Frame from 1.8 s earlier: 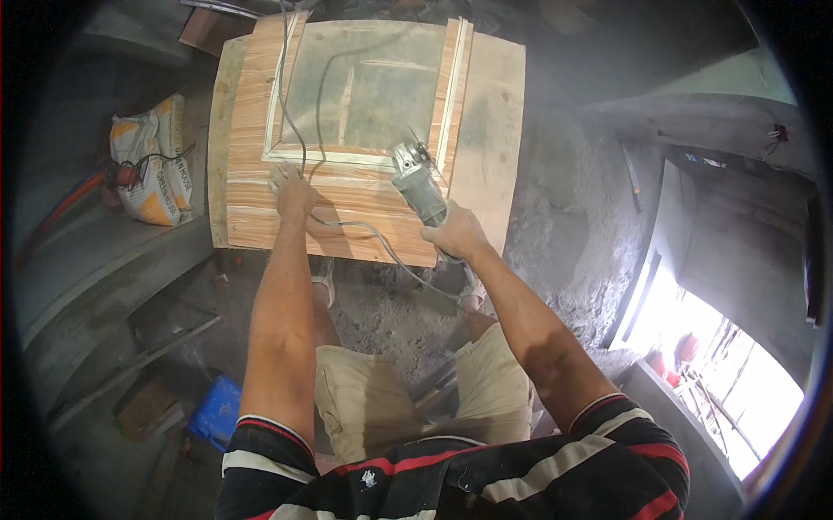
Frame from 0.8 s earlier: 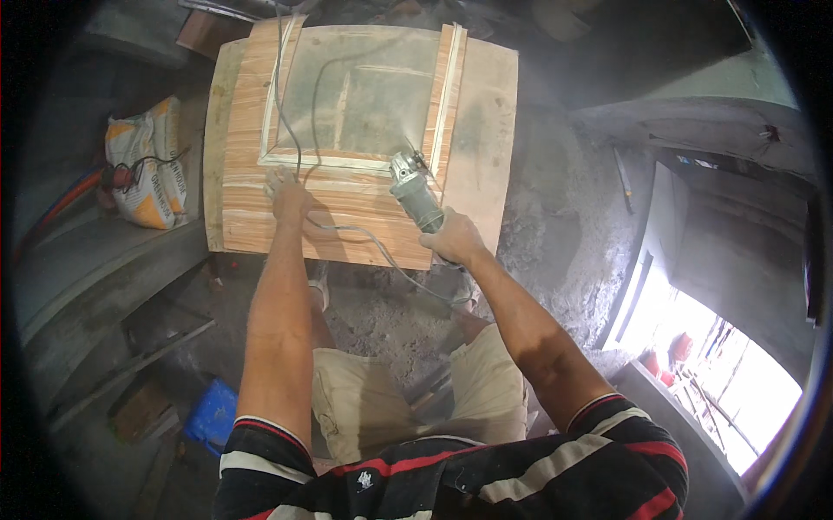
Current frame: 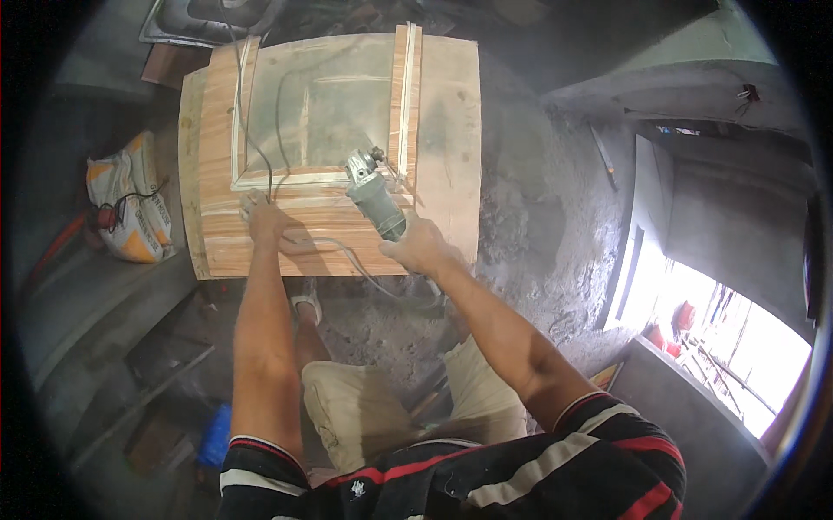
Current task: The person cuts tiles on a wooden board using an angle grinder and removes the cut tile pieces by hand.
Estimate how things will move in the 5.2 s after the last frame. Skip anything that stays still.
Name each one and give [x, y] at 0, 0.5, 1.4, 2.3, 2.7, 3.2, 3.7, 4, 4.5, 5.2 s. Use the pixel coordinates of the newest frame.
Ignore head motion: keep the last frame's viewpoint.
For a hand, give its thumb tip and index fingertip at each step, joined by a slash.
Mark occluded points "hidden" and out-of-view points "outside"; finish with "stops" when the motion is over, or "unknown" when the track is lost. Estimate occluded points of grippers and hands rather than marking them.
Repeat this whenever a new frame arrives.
grey angle grinder: [375, 198] [375, 206] [351, 186] [367, 186] [363, 183] [366, 190] [365, 192] [368, 193] [371, 194] [317, 177]
grey power cord: [323, 239] [323, 239] [323, 239] [323, 239] [323, 239] [323, 239] [323, 239] [323, 239] [323, 239] [216, 186]
left hand: [270, 204]/[251, 189] [266, 210]/[252, 190] [267, 239]/[264, 195] [276, 243]/[265, 197] [276, 244]/[265, 197] [279, 245]/[266, 197] [280, 243]/[266, 195] [280, 242]/[267, 197] [282, 240]/[270, 196] [232, 208]/[234, 196]
right hand: [387, 247]/[407, 224] [366, 254]/[395, 236] [336, 235]/[365, 226] [345, 227]/[373, 227] [344, 227]/[370, 224] [350, 230]/[377, 227] [350, 234]/[382, 228] [351, 236]/[384, 229] [354, 234]/[385, 226] [289, 217]/[314, 215]

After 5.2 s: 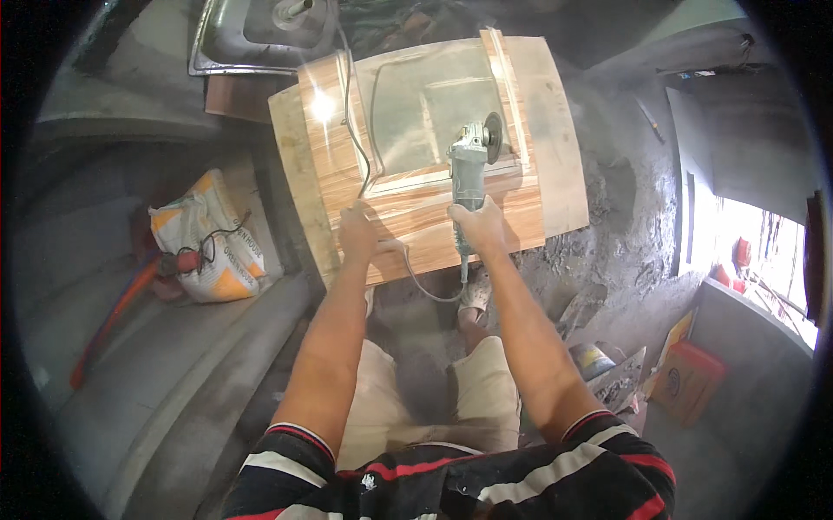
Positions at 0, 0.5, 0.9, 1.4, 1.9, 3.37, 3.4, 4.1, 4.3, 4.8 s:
grey angle grinder: [469, 172] [416, 196] [368, 205] [357, 197] [368, 199] [368, 205] [368, 204] [370, 207] [374, 207] [402, 201]
grey power cord: [362, 195] [300, 204] [290, 218] stops
left hand: [364, 219]/[362, 207] [310, 218]/[308, 214] [318, 228]/[304, 223] [315, 227]/[315, 227] [319, 224]/[320, 226] [328, 224]/[326, 222] stops
right hand: [453, 210]/[468, 206] [394, 235]/[408, 235] [356, 244]/[382, 234] [342, 237]/[371, 231] [352, 235]/[380, 230] [360, 238]/[372, 239] [360, 238]/[372, 239] [364, 243]/[374, 246] [367, 242]/[376, 244] [376, 236]/[388, 233]

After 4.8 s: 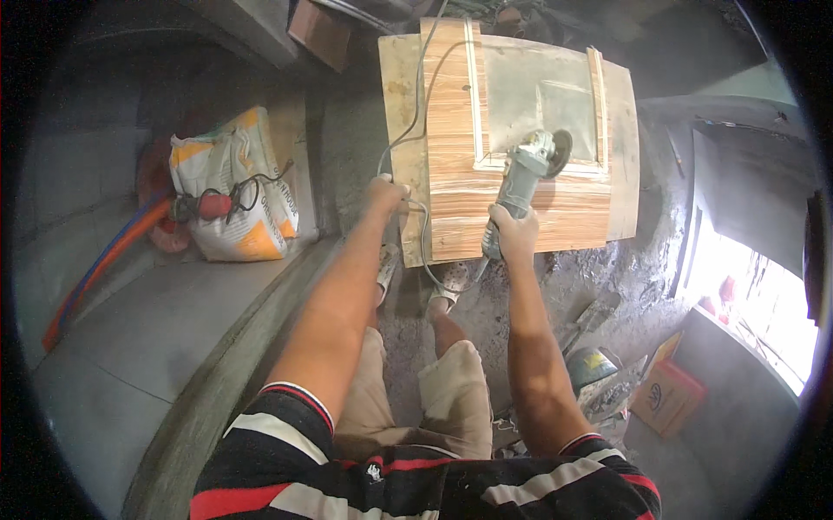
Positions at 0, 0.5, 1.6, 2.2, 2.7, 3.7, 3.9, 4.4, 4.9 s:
grey angle grinder: [523, 179] [515, 196] [471, 179] [476, 175] [535, 194] [586, 199] [585, 171] [595, 167] [605, 166]
grey power cord: [380, 170] [391, 167] [381, 167] [375, 165] [397, 152] [421, 147] [401, 125] [528, 81] [528, 81]
left hand: [405, 189]/[398, 183] [410, 189]/[401, 180] [401, 193]/[395, 178] [397, 188]/[384, 175] [410, 170]/[404, 164] [423, 163]/[405, 154] [434, 168]/[418, 157] [584, 144]/[582, 163] [597, 145]/[597, 163]
right hand: [491, 208]/[498, 208] [494, 229]/[503, 226] [460, 216]/[469, 220] [462, 214]/[469, 214] [502, 217]/[507, 216] [554, 222]/[555, 219] [565, 201]/[565, 198] [569, 186]/[569, 184] [576, 188]/[575, 184]

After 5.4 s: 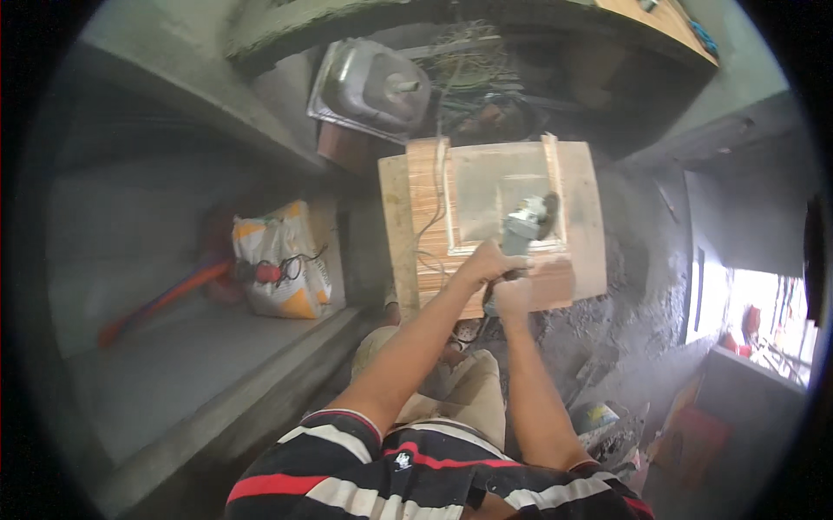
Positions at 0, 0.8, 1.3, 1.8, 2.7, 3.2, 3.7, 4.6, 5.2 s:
grey angle grinder: [519, 235] [400, 244] [427, 239] [526, 274] [576, 318] [571, 314] [565, 299] [568, 283] [567, 288]
wood-patterned tile strip: [547, 172] [547, 172] [547, 172] [547, 172] [547, 172] [542, 194] [542, 185] [511, 100] [489, 104]
left hand: [530, 260]/[519, 245] [404, 263]/[416, 246] [424, 263]/[439, 251] [527, 293]/[533, 285] [531, 141]/[529, 142] [532, 139]/[533, 139] [526, 131]/[528, 132] [474, 57]/[466, 56] [468, 81]/[462, 76]
right hand: [492, 279]/[501, 274] [522, 356]/[537, 335] [531, 383]/[545, 372] [491, 325]/[518, 298] [551, 322]/[557, 324] [548, 316]/[553, 319] [544, 302]/[549, 306] [545, 291]/[548, 291] [541, 288]/[543, 291]

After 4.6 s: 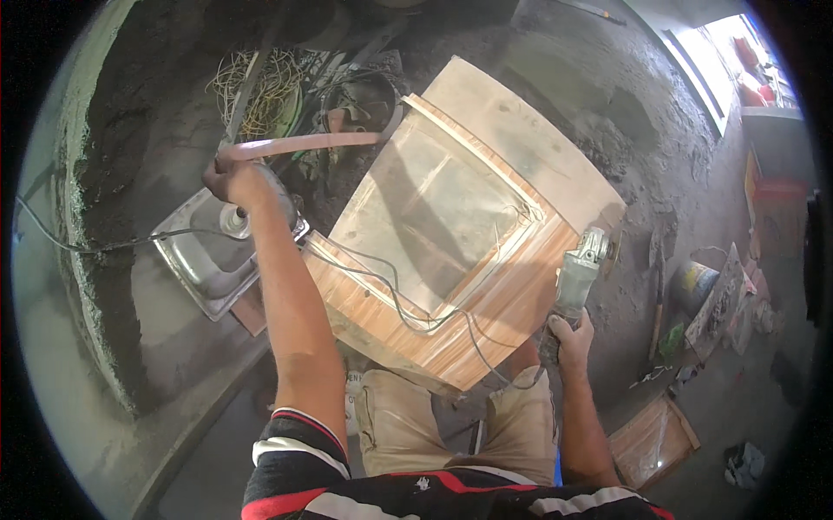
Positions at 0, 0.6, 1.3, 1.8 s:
grey angle grinder: [577, 277] [580, 281] [566, 289] [557, 289]
wood-patterned tile strip: [302, 143] [302, 155] [280, 180] [280, 180]
left hand: [219, 155]/[218, 157] [259, 159]/[252, 157] [316, 233]/[313, 231] [330, 235]/[326, 230]
right hand: [554, 319]/[559, 304] [547, 315]/[553, 304] [548, 321]/[546, 313] [540, 322]/[538, 312]

